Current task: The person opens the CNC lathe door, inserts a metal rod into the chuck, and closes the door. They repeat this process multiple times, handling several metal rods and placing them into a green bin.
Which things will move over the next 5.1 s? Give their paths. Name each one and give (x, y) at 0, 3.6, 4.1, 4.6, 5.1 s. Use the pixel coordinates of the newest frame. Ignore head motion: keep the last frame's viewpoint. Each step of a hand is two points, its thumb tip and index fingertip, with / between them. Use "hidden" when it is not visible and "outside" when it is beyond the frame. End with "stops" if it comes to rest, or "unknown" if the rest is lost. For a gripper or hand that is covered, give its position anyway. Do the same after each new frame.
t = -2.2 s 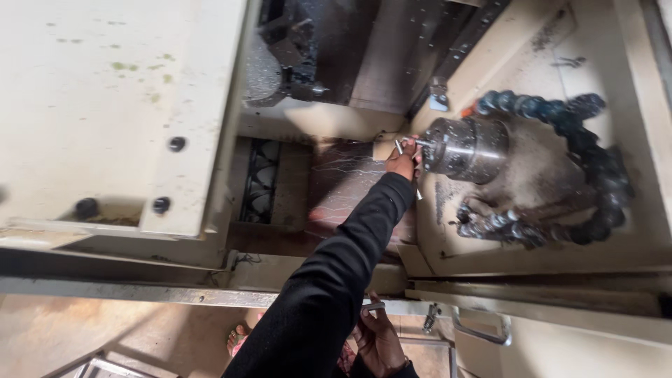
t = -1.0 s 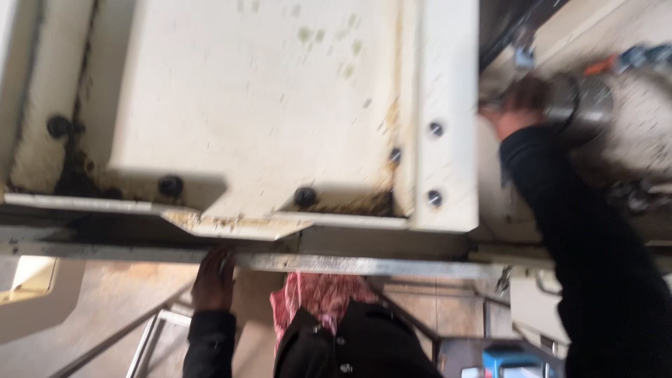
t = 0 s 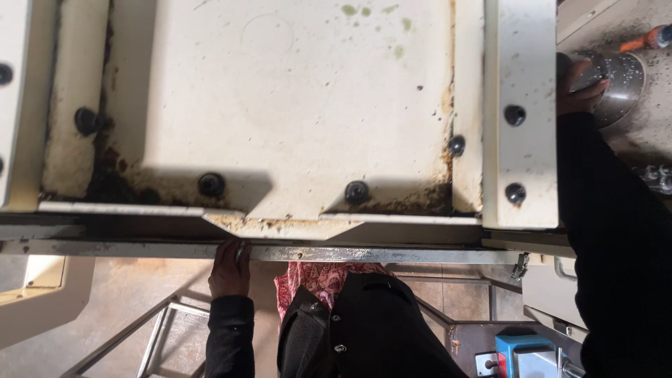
cream sliding lathe door with windows and long handle: hidden outside outside (105, 169) (105, 169)
cream sliding lathe door with windows and latch: (549, 289) (549, 289) (497, 259) (558, 267) outside
shiny steel rod: (239, 252) outside (113, 271) (231, 291) (357, 356)
shiny steel rod: hidden outside (122, 262) (242, 289) (366, 346)
left hand: (248, 249)/(239, 243) outside (134, 270)/(143, 259) (241, 259)/(246, 249) (312, 360)/(327, 336)

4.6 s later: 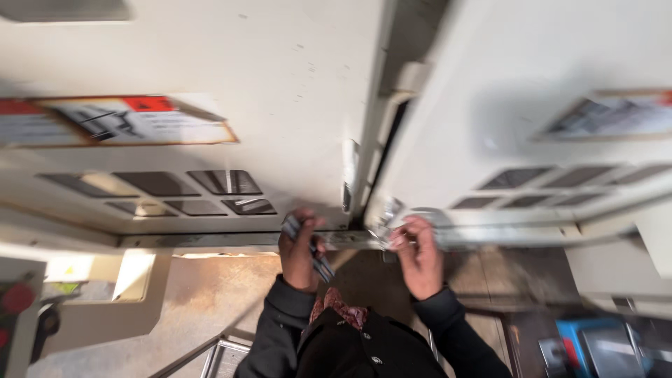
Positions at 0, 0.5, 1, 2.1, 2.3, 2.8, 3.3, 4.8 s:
cream sliding lathe door with windows and latch: (546, 131) (553, 241) stops
shiny steel rod: (303, 250) (414, 327) (453, 357) outside outside outside outside (384, 279)
shiny steel rod: (312, 248) (421, 318) (462, 355) outside outside outside outside (486, 367)
left hand: (311, 222)/(314, 215) (375, 314)/(384, 298) (453, 360)/(469, 357) outside outside outside outside (389, 280)/(402, 266)
right hand: (398, 241)/(404, 223) (426, 339)/(432, 329) outside/(441, 376) outside outside outside outside (485, 364)/(469, 358)

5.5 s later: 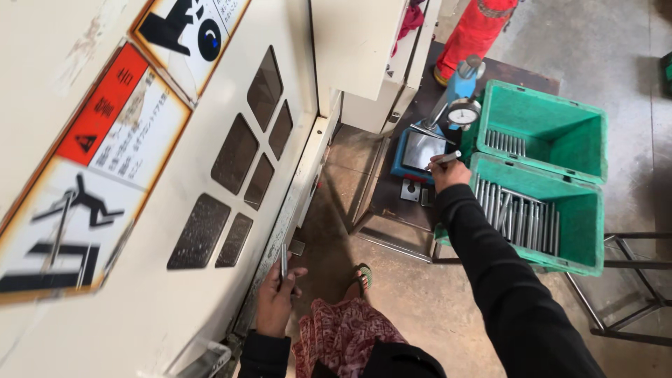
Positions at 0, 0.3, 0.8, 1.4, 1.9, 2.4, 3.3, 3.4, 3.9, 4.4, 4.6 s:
shiny steel rod: (284, 268) (279, 266) (296, 271) (299, 288) (301, 285) (300, 285) (325, 278) (334, 277) (440, 154) (440, 155) (442, 150)
shiny steel rod: (444, 160) (440, 158) (444, 156) (450, 140) (450, 140) (447, 140) (334, 266) (338, 264) (308, 293) stops
left hand: (290, 274)/(286, 252) (286, 275)/(281, 254) (304, 279)/(299, 256) (306, 295)/(300, 274) (309, 292)/(303, 271) (307, 292)/(303, 272) (325, 259)/(336, 253) (335, 259)/(346, 253) (303, 273)/(312, 263) stops
right hand: (430, 162)/(432, 160) (426, 163)/(430, 159) (428, 162)/(435, 159) (433, 151)/(439, 147) (433, 151)/(439, 148) (429, 152)/(437, 148) (346, 279)/(345, 274) (346, 284)/(344, 273) (429, 161)/(434, 157) (426, 162)/(431, 160) (428, 157)/(433, 154)

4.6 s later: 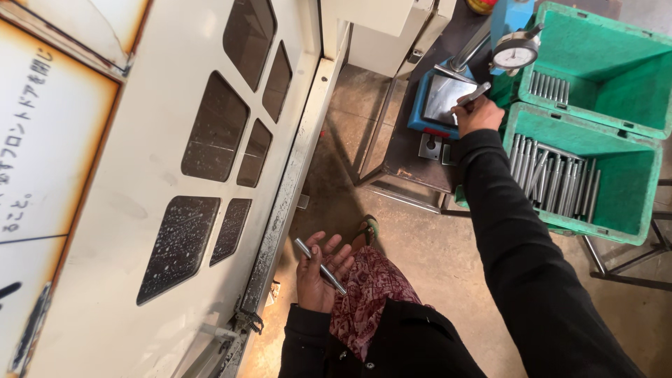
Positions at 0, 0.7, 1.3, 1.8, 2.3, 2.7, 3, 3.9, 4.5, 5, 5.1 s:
shiny steel rod: (471, 97) (474, 86) (468, 89) (363, 238) (508, 209) (525, 208) (518, 177) (471, 201) (480, 203) (473, 208) (473, 208)
shiny steel rod: (320, 267) (321, 268) (319, 269) (350, 252) (500, 208) (516, 211) (501, 182) (460, 224) (462, 218) (461, 229) (462, 229)
flat metal gauge with keyhole slot: (430, 146) (430, 146) (430, 146) (430, 146) (430, 146) (427, 146) (411, 190) (498, 234) (476, 232) (496, 236) (497, 235)
left hand: (314, 247)/(321, 235) (315, 249)/(321, 238) (315, 251)/(322, 241) (346, 237)/(358, 224) (411, 212)/(393, 201) (414, 154)/(371, 183) (393, 189)/(378, 189) (444, 205)/(458, 208) (423, 207)/(441, 213) (435, 209)/(457, 214) (436, 209)/(459, 214)
right hand: (454, 105)/(460, 102) (455, 97)/(462, 93) (448, 99)/(470, 82) (367, 255)/(366, 247) (490, 217)/(488, 220) (525, 210)/(509, 218) (520, 185)/(509, 185) (480, 221)/(477, 217) (489, 221)/(485, 212) (479, 221)/(476, 222) (479, 222)/(470, 221)

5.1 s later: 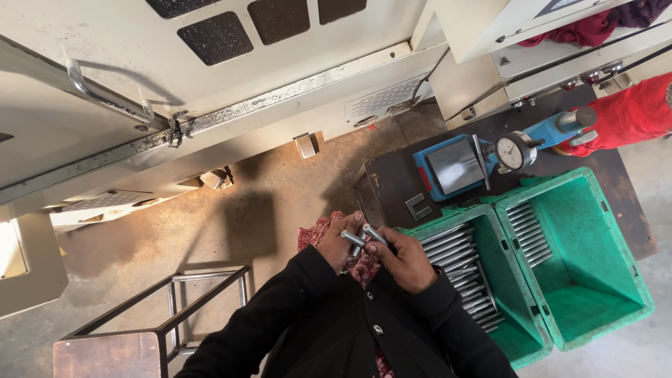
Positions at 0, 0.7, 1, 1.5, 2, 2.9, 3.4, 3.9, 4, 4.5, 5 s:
shiny steel rod: (377, 235) (399, 256) (438, 257) (456, 280) (428, 248) (412, 227) (397, 230) (396, 240) (395, 243) (382, 227) (381, 224)
shiny steel rod: (355, 239) (378, 241) (432, 252) (449, 276) (420, 250) (367, 231) (372, 235) (372, 248) (372, 252) (375, 235) (369, 233)
flat metal gauge with keyhole slot: (358, 245) (375, 244) (388, 202) (406, 181) stops
U-shaped metal snap gauge: (418, 207) (418, 207) (418, 207) (415, 209) (360, 213) (370, 239) (376, 233) (378, 238) (378, 239) (370, 246) (369, 243)
left hand: (357, 213)/(368, 236) (371, 218)/(373, 238) (381, 200)/(382, 194) (417, 210)/(382, 199) (353, 205)/(359, 204) (367, 215)/(382, 226) (370, 212)/(387, 220) (371, 215)/(386, 226) (369, 215)/(382, 227) stops
right hand: (369, 245)/(367, 243) (378, 248)/(385, 255) (438, 234)/(426, 246) (460, 261)/(447, 263) (414, 248)/(410, 228) (385, 246)/(388, 242) (373, 257)/(383, 233) (361, 262)/(377, 248) (361, 261)/(373, 252) (378, 251)/(378, 218) (388, 242)/(385, 228)

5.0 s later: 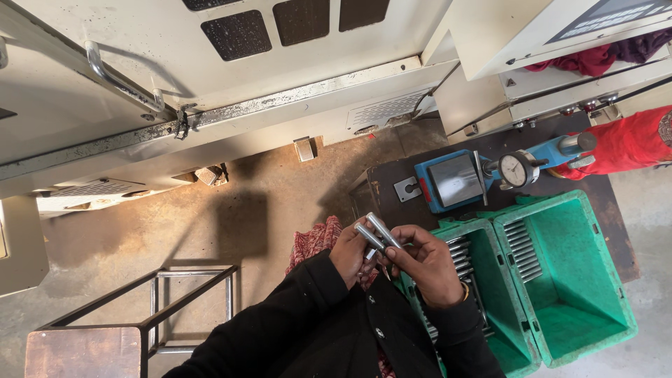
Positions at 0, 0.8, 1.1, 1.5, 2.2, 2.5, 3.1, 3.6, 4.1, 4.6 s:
shiny steel rod: (384, 232) (387, 257) (393, 267) (398, 302) (420, 268) (555, 281) (506, 289) (499, 278) (534, 303) (534, 303)
shiny steel rod: (373, 239) (372, 261) (383, 271) (397, 291) (423, 264) (557, 276) (537, 288) stops
U-shaped metal snap gauge: (373, 250) (405, 256) (417, 268) (386, 249) (349, 242) (343, 237) (366, 231) (381, 220) (393, 220) (393, 220)
left hand: (370, 222)/(382, 233) (380, 237)/(385, 246) (390, 246)/(388, 260) (377, 233)/(369, 243) (325, 210)/(323, 227) (315, 209)/(318, 223) (337, 221)/(345, 217) (363, 215)/(368, 207) (332, 212)/(339, 208) (359, 185)/(342, 215)
right hand: (390, 250)/(388, 236) (357, 278)/(362, 277) (368, 288)/(371, 276) (379, 282)/(389, 289) (412, 263)/(413, 260) (535, 280)/(536, 283) (504, 286)/(521, 287) (514, 282)/(509, 266) (576, 288)/(577, 282) (559, 344)/(519, 355)

